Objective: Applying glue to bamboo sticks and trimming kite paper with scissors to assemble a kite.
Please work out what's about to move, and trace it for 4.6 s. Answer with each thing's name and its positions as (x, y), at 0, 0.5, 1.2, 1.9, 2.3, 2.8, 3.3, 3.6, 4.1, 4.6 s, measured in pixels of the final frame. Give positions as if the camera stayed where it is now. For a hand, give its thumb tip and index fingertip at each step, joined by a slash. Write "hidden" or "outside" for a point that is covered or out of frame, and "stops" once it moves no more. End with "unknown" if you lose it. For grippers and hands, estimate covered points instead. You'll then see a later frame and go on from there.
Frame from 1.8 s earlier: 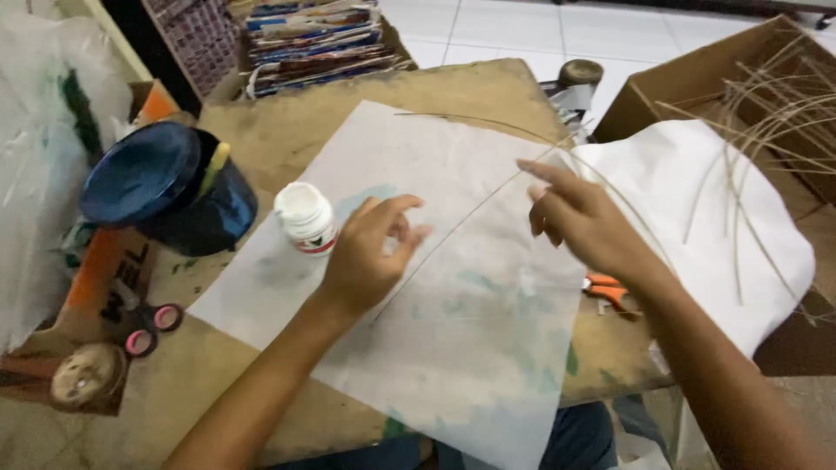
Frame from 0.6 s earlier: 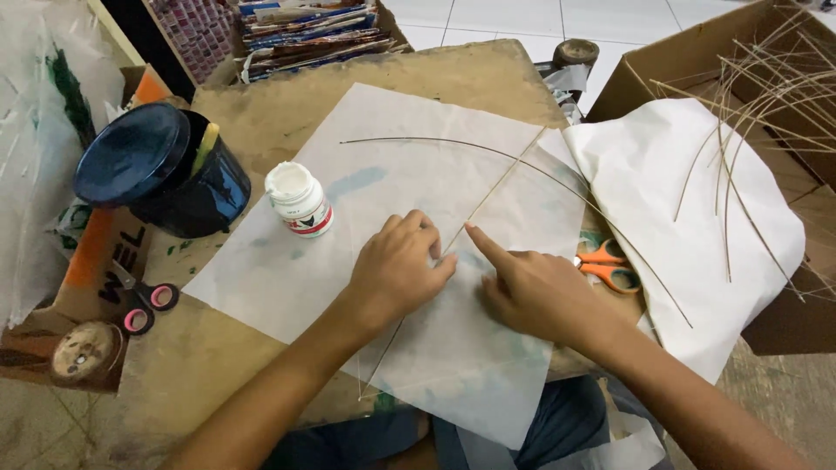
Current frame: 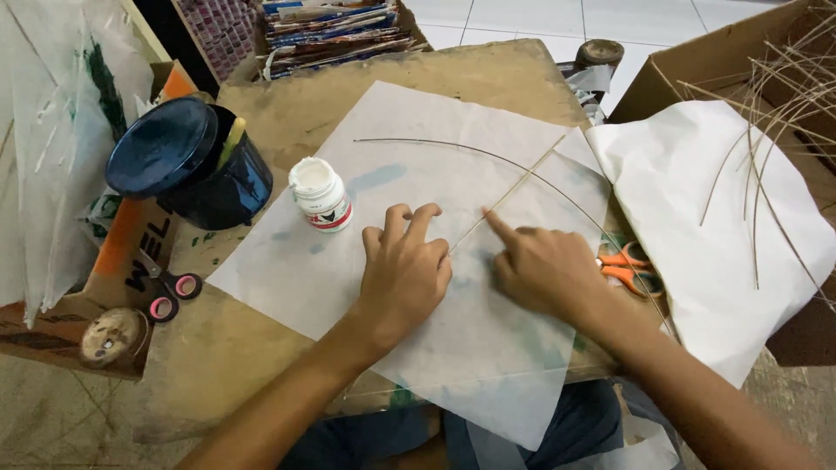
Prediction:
bamboo kite frame: (481, 219) (467, 216) (462, 230) (464, 227) (472, 226) (460, 224) (467, 223) (468, 223) (467, 221) (471, 227)
left hand: (440, 257)/(440, 262) (421, 257)/(423, 256) (422, 270)/(424, 267) (419, 268)/(423, 264) (431, 264)/(433, 260) (420, 262)/(422, 259) (427, 259)/(429, 257) (430, 258)/(432, 255) (432, 257)/(432, 255) (431, 264)/(432, 263)
right hand: (507, 260)/(486, 214) (508, 256)/(485, 209) (512, 252)/(492, 203) (532, 234)/(509, 184) (514, 235)/(497, 188) (526, 255)/(498, 206) (510, 237)/(499, 194) (489, 282)/(461, 232) (482, 291)/(447, 245) (537, 218)/(517, 179)

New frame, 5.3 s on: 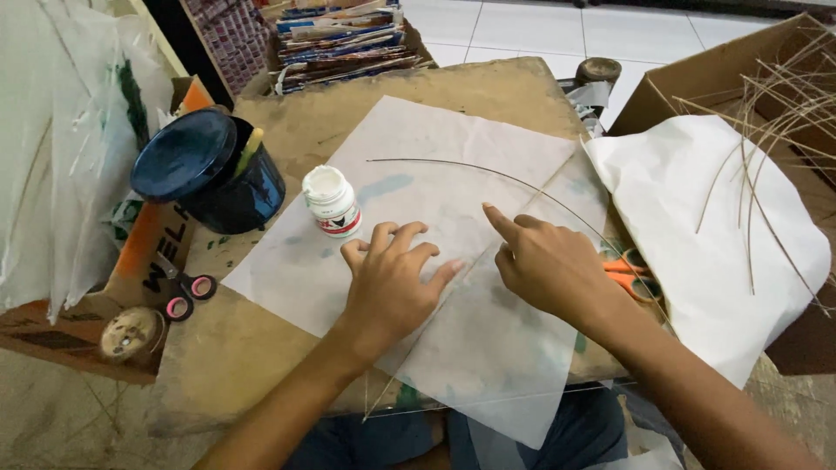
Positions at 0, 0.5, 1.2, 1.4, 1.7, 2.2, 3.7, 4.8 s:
bamboo kite frame: (481, 253) (481, 253) (481, 253) (481, 253) (481, 253) (481, 253) (481, 253) (505, 265)
white glue jar: (333, 202) (333, 202) (330, 201) (335, 200) (357, 210) (364, 219) (358, 213) (335, 205)
left hand: (459, 260)/(439, 257) (329, 239)/(327, 238) (299, 203)/(309, 186) (305, 191)/(326, 174) (331, 201)/(357, 189) (344, 213)/(367, 196) (325, 205)/(352, 193) (529, 179)/(512, 199)
right hand: (512, 252)/(490, 212) (413, 233)/(391, 196) (350, 217)/(337, 187) (355, 229)/(342, 200) (381, 256)/(372, 235) (394, 260)/(375, 259) (395, 241)/(372, 229) (601, 232)/(595, 195)

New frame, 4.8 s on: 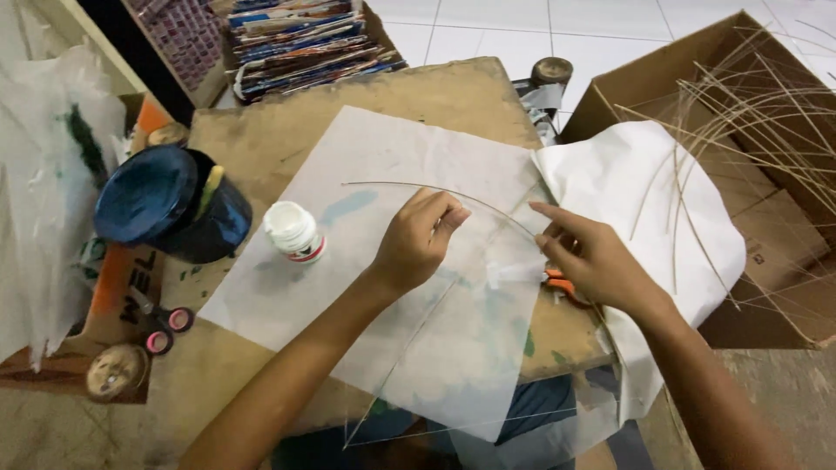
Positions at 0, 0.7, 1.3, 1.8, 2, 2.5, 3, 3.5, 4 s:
left hand: (468, 211)/(456, 228) (491, 243)/(483, 248) (487, 247)/(479, 249) (474, 248)/(469, 254) (477, 249)/(472, 255) (470, 248)/(466, 256) stops
right hand: (540, 247)/(535, 211) (525, 252)/(504, 226) (526, 243)/(506, 229) (506, 251)/(510, 227) (495, 260)/(497, 227) (495, 246)/(502, 209) (496, 247)/(499, 217) (502, 240)/(507, 212) (513, 224)/(525, 198)

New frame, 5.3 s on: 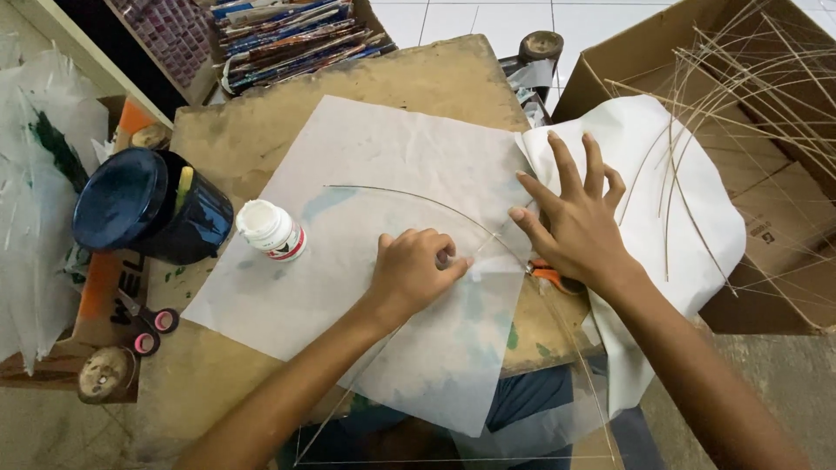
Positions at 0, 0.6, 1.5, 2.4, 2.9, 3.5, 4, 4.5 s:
bamboo kite frame: (441, 283) (441, 295) (441, 295) (441, 295) (441, 295) (441, 295) (449, 293) (460, 287)
white glue jar: (272, 231) (272, 231) (275, 228) (316, 255) (312, 253) (274, 239) stops
left hand: (463, 261)/(452, 259) (328, 204)/(334, 204) (236, 207)/(257, 188) (294, 264)/(319, 235) (282, 263)/(314, 230) (205, 228)/(199, 186) (477, 216)/(471, 214) (507, 229)/(492, 222)
right hand: (509, 210)/(521, 181) (396, 231)/(387, 191) (299, 250)/(290, 223) (312, 307)/(307, 277) (315, 306)/(302, 265) (379, 254)/(353, 225) (550, 218)/(536, 193) (561, 236)/(542, 203)

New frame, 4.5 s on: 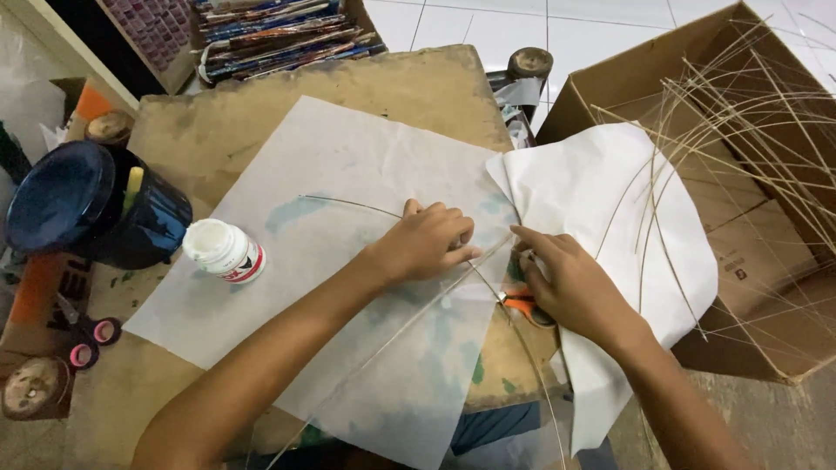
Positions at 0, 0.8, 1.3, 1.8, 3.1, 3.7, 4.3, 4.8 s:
bamboo kite frame: (425, 309) (409, 336) (406, 334) (403, 334) (397, 272) (389, 281) (349, 294) (327, 288)
left hand: (476, 254)/(461, 245) (448, 274)/(437, 274) (451, 276)/(435, 273) (447, 273)/(434, 271) (425, 183)/(421, 188) (308, 196)/(329, 174) (209, 226)/(211, 214) (189, 236)/(193, 194)
right hand: (528, 267)/(512, 231) (510, 279)/(488, 235) (512, 275)/(493, 244) (535, 260)/(499, 227) (390, 326)/(390, 281) (371, 310)/(376, 259) (345, 300)/(351, 219) (318, 298)/(333, 206)

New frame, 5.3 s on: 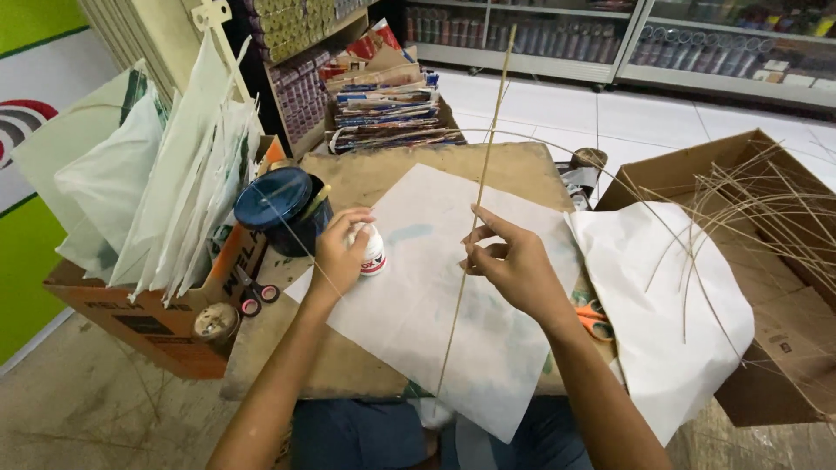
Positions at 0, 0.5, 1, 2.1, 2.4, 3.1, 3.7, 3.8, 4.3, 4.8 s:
bamboo kite frame: (474, 225) (481, 243) (468, 260) (467, 270) (460, 250) (491, 242) (501, 235) (503, 233) (516, 233) (489, 241)
white glue jar: (368, 249) (367, 245) (308, 278) (282, 298) stops
left hand: (368, 228)/(373, 222) (389, 259)/(357, 203) (332, 288)/(296, 235) (411, 255)/(414, 246) (409, 271)/(414, 257) (446, 351)/(445, 331) (459, 357)/(460, 307) (459, 343)/(461, 297) (385, 268)/(375, 245) (416, 279)/(406, 255)
right hand: (471, 252)/(473, 207) (485, 267)/(478, 233) (468, 277)/(466, 246) (471, 284)/(465, 260) (462, 263)/(458, 239) (491, 259)/(489, 231) (502, 259)/(497, 225) (505, 257)/(499, 224) (520, 255)/(515, 222) (489, 257)/(487, 229)

